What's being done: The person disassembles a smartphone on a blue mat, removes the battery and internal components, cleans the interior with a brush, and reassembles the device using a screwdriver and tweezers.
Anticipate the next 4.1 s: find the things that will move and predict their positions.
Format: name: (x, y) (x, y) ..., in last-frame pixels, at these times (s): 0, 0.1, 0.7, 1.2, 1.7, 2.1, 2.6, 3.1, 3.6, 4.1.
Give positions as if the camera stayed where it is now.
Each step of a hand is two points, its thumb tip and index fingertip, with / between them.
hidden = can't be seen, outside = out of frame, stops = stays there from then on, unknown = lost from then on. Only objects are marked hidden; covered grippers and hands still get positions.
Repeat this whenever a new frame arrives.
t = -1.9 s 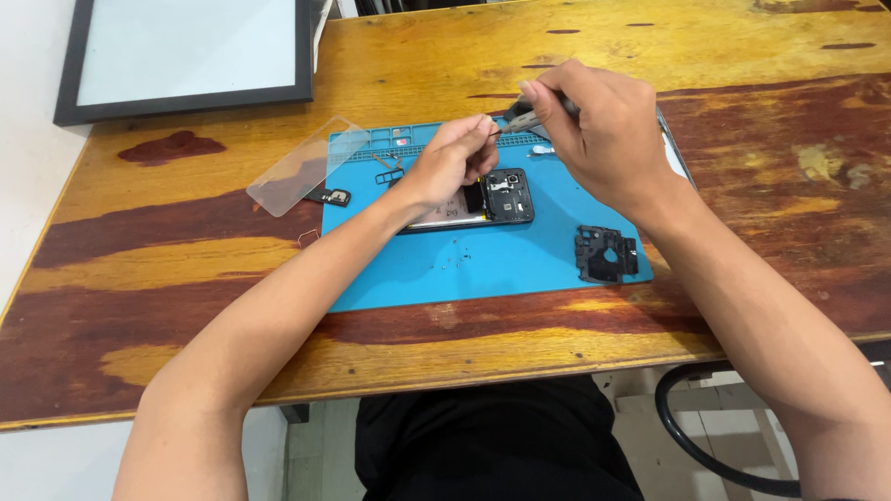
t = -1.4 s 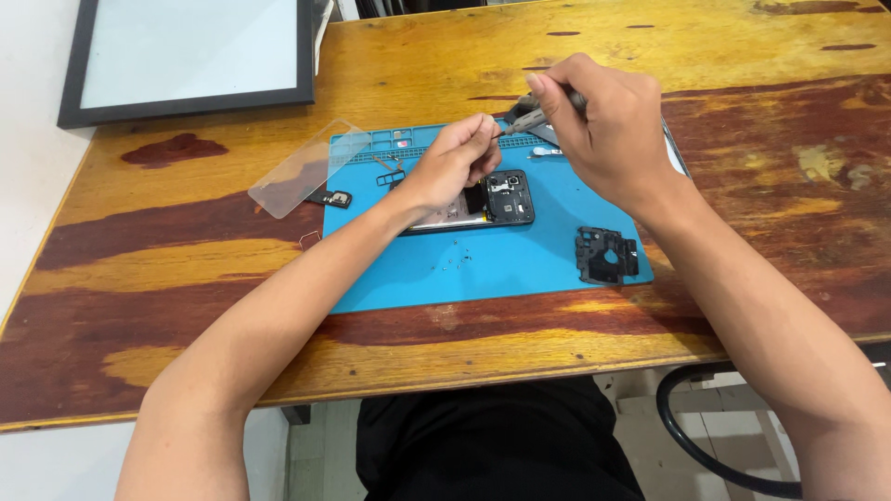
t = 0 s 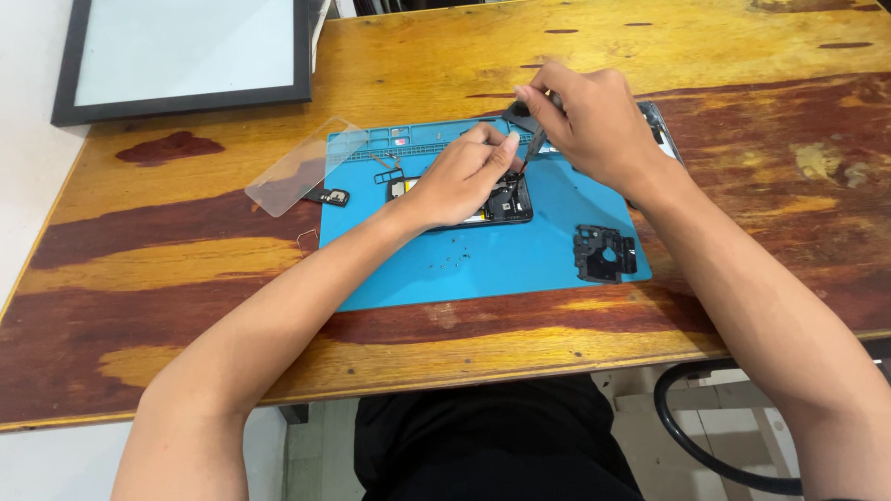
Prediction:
grey precision screwdriver: (539, 135) (538, 135) (530, 140) (538, 136) (531, 136) (542, 136) (533, 139) (547, 126) (548, 95) (547, 96)
left hand: (516, 140)/(508, 180) (515, 140)/(498, 186) (509, 134)/(513, 162) (491, 115)/(507, 125) (489, 101)/(498, 99) (455, 247)/(457, 239) (433, 280)/(432, 262) (476, 135)/(477, 150) (482, 110)/(486, 137) (485, 107)/(485, 139)
right hand: (519, 92)/(536, 97) (518, 93)/(535, 98) (507, 103)/(514, 109) (520, 89)/(530, 99) (512, 108)/(517, 101) (525, 92)/(524, 102) (512, 113)/(520, 104) (529, 116)/(532, 87) (526, 87)/(546, 77) (521, 89)/(541, 80)

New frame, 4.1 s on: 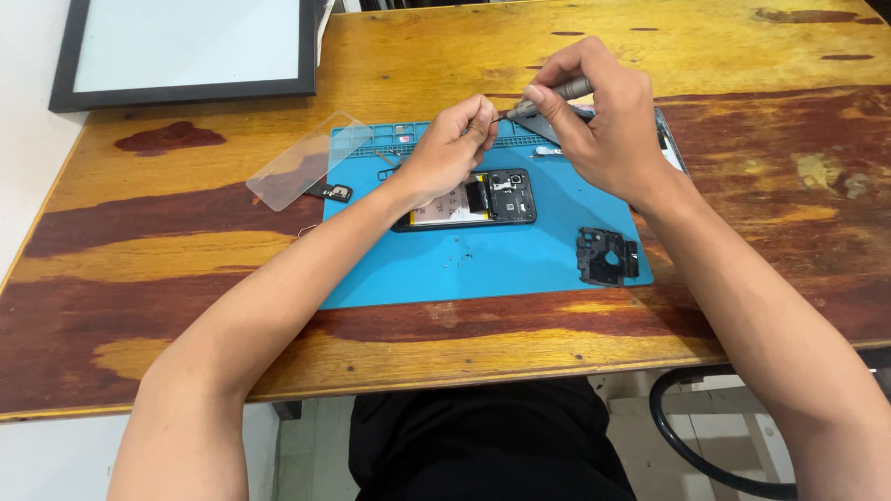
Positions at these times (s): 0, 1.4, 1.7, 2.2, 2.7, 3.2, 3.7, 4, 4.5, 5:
grey precision screwdriver: (554, 96) (532, 127) (528, 132) (523, 132) (522, 133) (519, 139) (517, 142) (520, 144) (527, 137) (552, 137)
left hand: (490, 106)/(489, 138) (508, 119)/(500, 160) (505, 120)/(501, 159) (497, 127)/(505, 161) (494, 113)/(505, 154) (486, 101)/(505, 136) (486, 101)/(508, 131) (497, 97)/(493, 109) (443, 282)/(442, 265) (453, 234)/(445, 233)
right hand: (528, 89)/(549, 80) (514, 109)/(525, 90) (503, 119)/(518, 96) (496, 131)/(501, 113) (497, 122)/(505, 112) (497, 115)/(506, 102) (499, 107)/(510, 103) (500, 112)/(508, 105) (513, 100)/(524, 101) (534, 92)/(540, 87)

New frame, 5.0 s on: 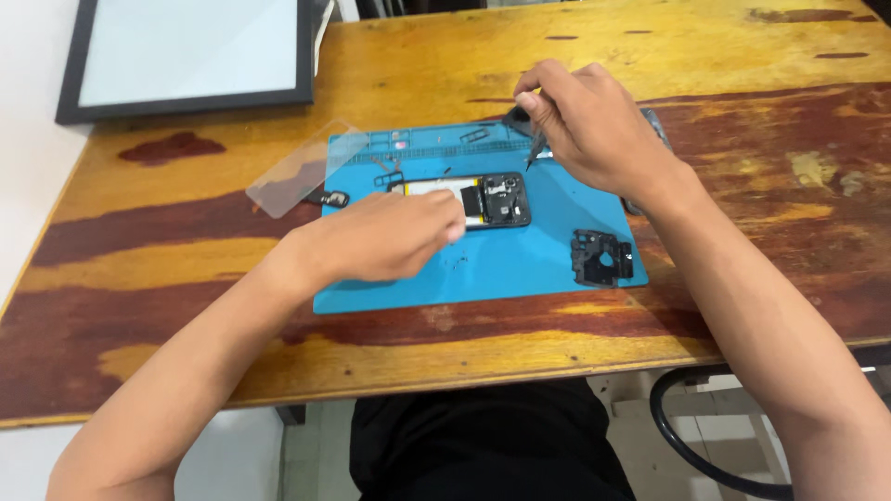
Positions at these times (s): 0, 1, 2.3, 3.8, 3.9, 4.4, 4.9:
grey precision screwdriver: (540, 139) (532, 108) (528, 116) (494, 177) (509, 178) (514, 169) (511, 170)
left hand: (446, 237)/(438, 236) (474, 136)/(467, 154) (483, 146)/(479, 163) (490, 160)/(495, 192) (485, 144)/(494, 174) (428, 249)/(438, 231) (437, 263)/(440, 258)
right hand: (521, 95)/(527, 90) (545, 67)/(538, 79) (531, 76)/(531, 82) (479, 148)/(481, 159) (484, 140)/(489, 156) (494, 133)/(489, 143) (488, 140)/(500, 152)

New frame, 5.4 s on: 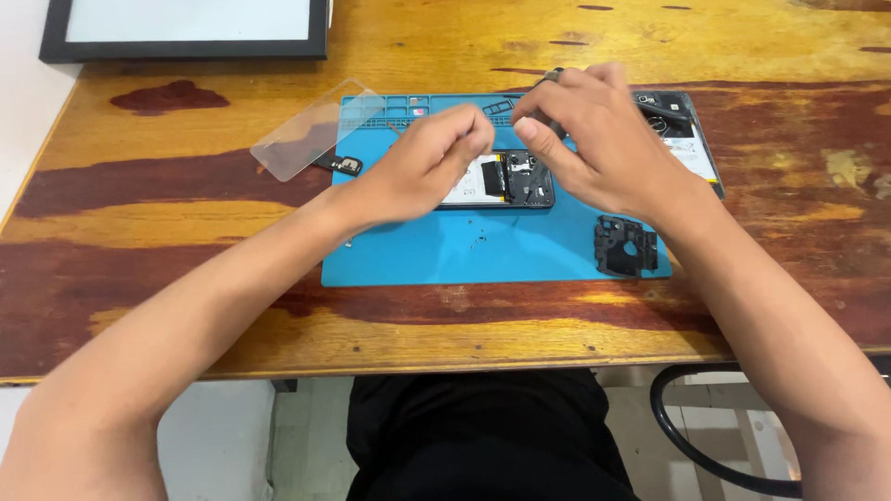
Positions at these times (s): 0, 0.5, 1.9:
grey precision screwdriver: (551, 128) (562, 135) (574, 88)
left hand: (485, 135)/(475, 147) (505, 108)/(500, 133) (500, 106)/(498, 133)
right hand: (521, 130)/(523, 123) (519, 141)/(526, 133) (562, 83)/(576, 69)

